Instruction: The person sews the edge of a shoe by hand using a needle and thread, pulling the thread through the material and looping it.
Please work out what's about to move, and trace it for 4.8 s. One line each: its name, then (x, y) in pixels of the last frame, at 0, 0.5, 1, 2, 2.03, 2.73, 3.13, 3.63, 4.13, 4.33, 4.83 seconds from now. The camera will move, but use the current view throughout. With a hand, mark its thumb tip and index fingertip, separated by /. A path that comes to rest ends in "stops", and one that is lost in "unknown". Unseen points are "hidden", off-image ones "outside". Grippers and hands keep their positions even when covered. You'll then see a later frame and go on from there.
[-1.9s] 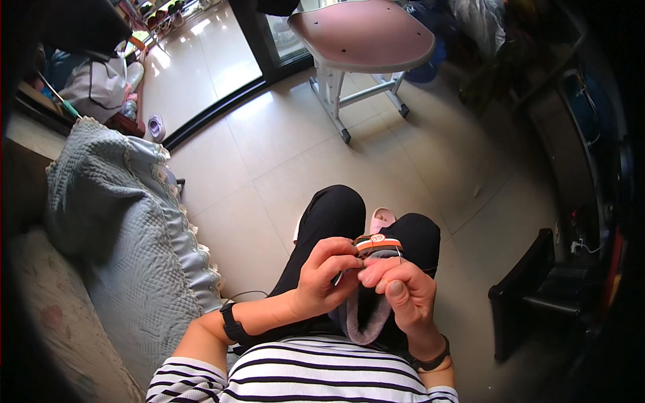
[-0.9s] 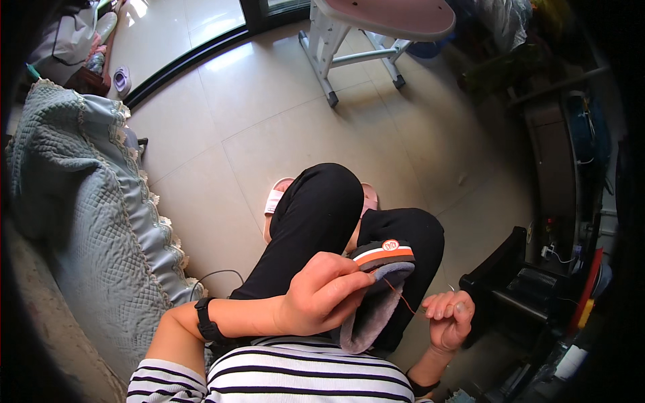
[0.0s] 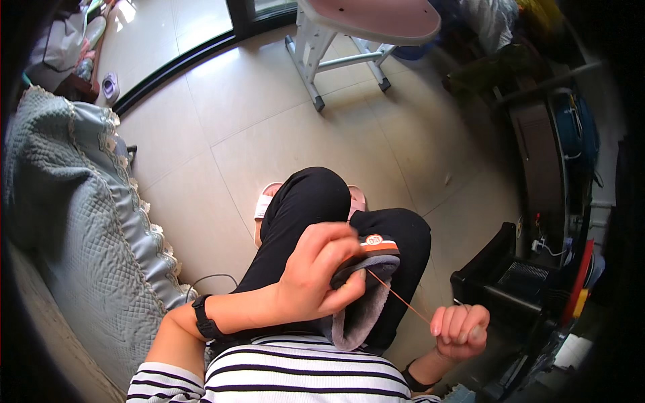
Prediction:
gray fleece-lined slipper with orange-striped sole: (367, 290) (360, 295) (349, 295) (356, 313) (355, 313) (354, 311) (350, 311) (346, 320) (341, 324) (341, 315) (345, 311)
sewing needle with orange thread: (460, 304) (447, 334) (443, 341) (439, 278) (440, 278) (430, 262) (426, 262) (420, 273) (417, 282) (413, 277) (429, 280)
left hand: (355, 268)/(360, 242) (347, 262)/(368, 239) (341, 261)/(355, 235) (355, 281)/(371, 238) (353, 281)/(368, 235) (356, 281)/(367, 234) (346, 283)/(355, 237) (334, 293)/(342, 247) (327, 297)/(336, 252) (328, 286)/(333, 242) (342, 293)/(343, 234)
right hand: (478, 327)/(465, 338) (447, 353)/(439, 362) (440, 361)/(424, 366) (387, 298)/(402, 292) (388, 298)/(399, 294) (388, 288)/(396, 285) (377, 288)/(391, 282) (380, 296)/(387, 281) (370, 303)/(388, 272) (373, 295)/(387, 264) (390, 292)/(398, 267)

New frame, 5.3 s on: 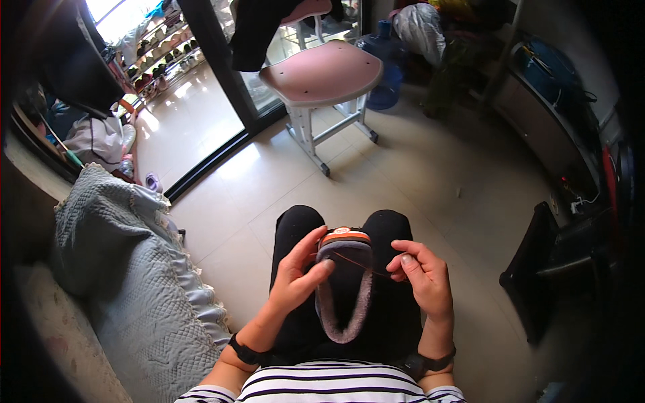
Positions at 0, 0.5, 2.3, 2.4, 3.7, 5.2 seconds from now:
gray fleece-lined slipper with orange-striped sole: (345, 284) (347, 283) (369, 254) (368, 255) (364, 258) (362, 257)
sewing needle with orange thread: (403, 255) (466, 278) (378, 233) (379, 233) (373, 239) (366, 230)
left hand: (330, 265)/(322, 228) (327, 258)/(325, 226) (363, 234)/(368, 214) (363, 234)/(368, 214) (360, 233)/(366, 220) (360, 236)/(360, 220)
right hand: (403, 256)/(393, 246) (471, 271)/(459, 261) (388, 247)/(383, 233) (389, 246)/(386, 231) (384, 252)/(375, 234) (379, 242)/(373, 230)

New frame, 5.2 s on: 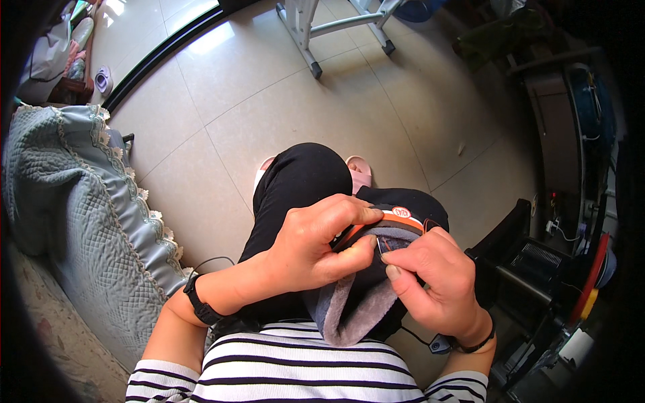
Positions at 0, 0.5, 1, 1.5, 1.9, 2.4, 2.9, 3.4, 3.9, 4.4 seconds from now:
gray fleece-lined slipper with orange-striped sole: (361, 280) (360, 280) (360, 283) (370, 285) (382, 285) (385, 278) (383, 283) (365, 281) (356, 283) (350, 278)
sewing needle with orange thread: (380, 248) (381, 245) (380, 247) (385, 249) (389, 259) (396, 263) (393, 261) (370, 246) (342, 228) (358, 216)
left hand: (364, 239)/(371, 216) (364, 238)/(372, 215) (362, 248)/(372, 215) (365, 253)/(363, 239) (369, 269)/(380, 253) (369, 284)/(379, 266) (369, 279)/(381, 257) (356, 258)/(368, 243) (341, 236)/(342, 205) (332, 200)/(340, 200)
right hand: (392, 272)/(393, 259) (389, 268)/(391, 252) (391, 267)/(392, 252) (396, 269)/(397, 255) (415, 284)/(402, 263) (417, 285)/(403, 271) (408, 282)/(395, 267) (378, 264)/(385, 260) (366, 265)/(393, 254) (479, 316)/(475, 315)

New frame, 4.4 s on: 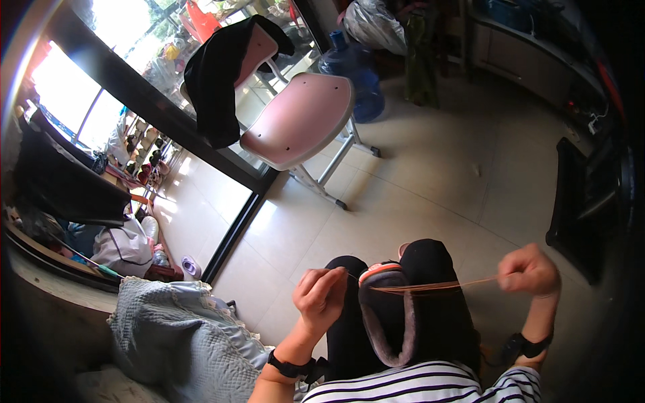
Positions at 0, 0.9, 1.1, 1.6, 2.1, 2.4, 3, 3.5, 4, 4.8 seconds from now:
gray fleece-lined slipper with orange-striped sole: (386, 313) (386, 313) (386, 313) (386, 313) (386, 313) (386, 313) (386, 313) (386, 313) (386, 318) (381, 333)
sewing needle with orange thread: (349, 273) (182, 298) (242, 285) (364, 286) (336, 266) (195, 296) (282, 290) (142, 330) (168, 342) (188, 349)
left hand: (346, 275)/(344, 272) (157, 305)/(159, 300) (222, 280)/(224, 290) (346, 280)/(355, 270) (321, 267)/(330, 284) (187, 287)/(190, 294) (267, 274)/(296, 275) (125, 345)/(181, 390) (167, 341)/(182, 359) (180, 354)/(203, 371)
right hand: (502, 285)/(508, 286) (483, 286)/(491, 279) (518, 269)/(525, 264) unknown

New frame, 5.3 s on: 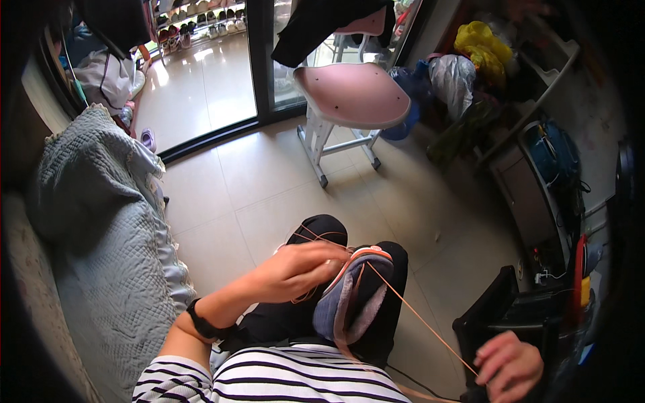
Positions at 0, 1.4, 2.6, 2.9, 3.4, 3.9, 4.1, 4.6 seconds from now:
gray fleece-lined slipper with orange-striped sole: (355, 294) (353, 287) (360, 293) (361, 288) (374, 281) (372, 295) stops
sewing needle with orange thread: (335, 261) (103, 191) (340, 219) (344, 221) (341, 220) (309, 224) (280, 192) (338, 221)
left hand: (335, 268)/(346, 266) (105, 190)/(107, 192) (329, 221)/(330, 242) (340, 227)/(334, 244) (342, 222)/(338, 240) (331, 246)/(334, 249) (291, 206)/(293, 216) (321, 255)/(327, 244)
right hand: outside/(493, 396) (365, 243)/(358, 249) (352, 266)/(361, 251) (348, 264)/(357, 251) (354, 252)/(363, 242) (330, 232)/(332, 223) (334, 216)/(332, 211) (343, 225)/(339, 229)

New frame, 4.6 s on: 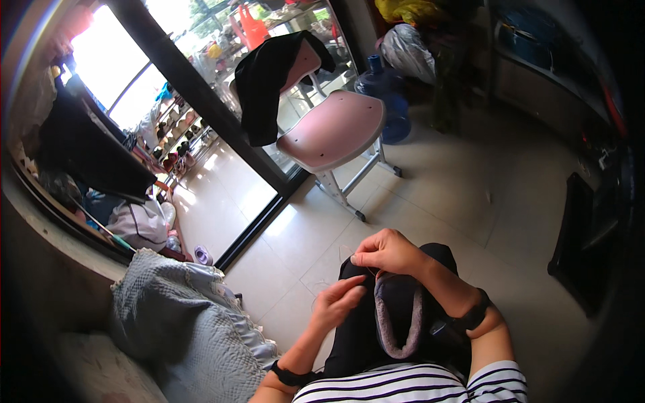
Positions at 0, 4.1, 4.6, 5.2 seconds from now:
sewing needle with orange thread: (351, 258) (236, 261) (233, 264) (388, 290)
left hand: (359, 289)/(362, 277) (227, 262)/(228, 258) (226, 259)/(229, 253) (382, 286)/(395, 291)

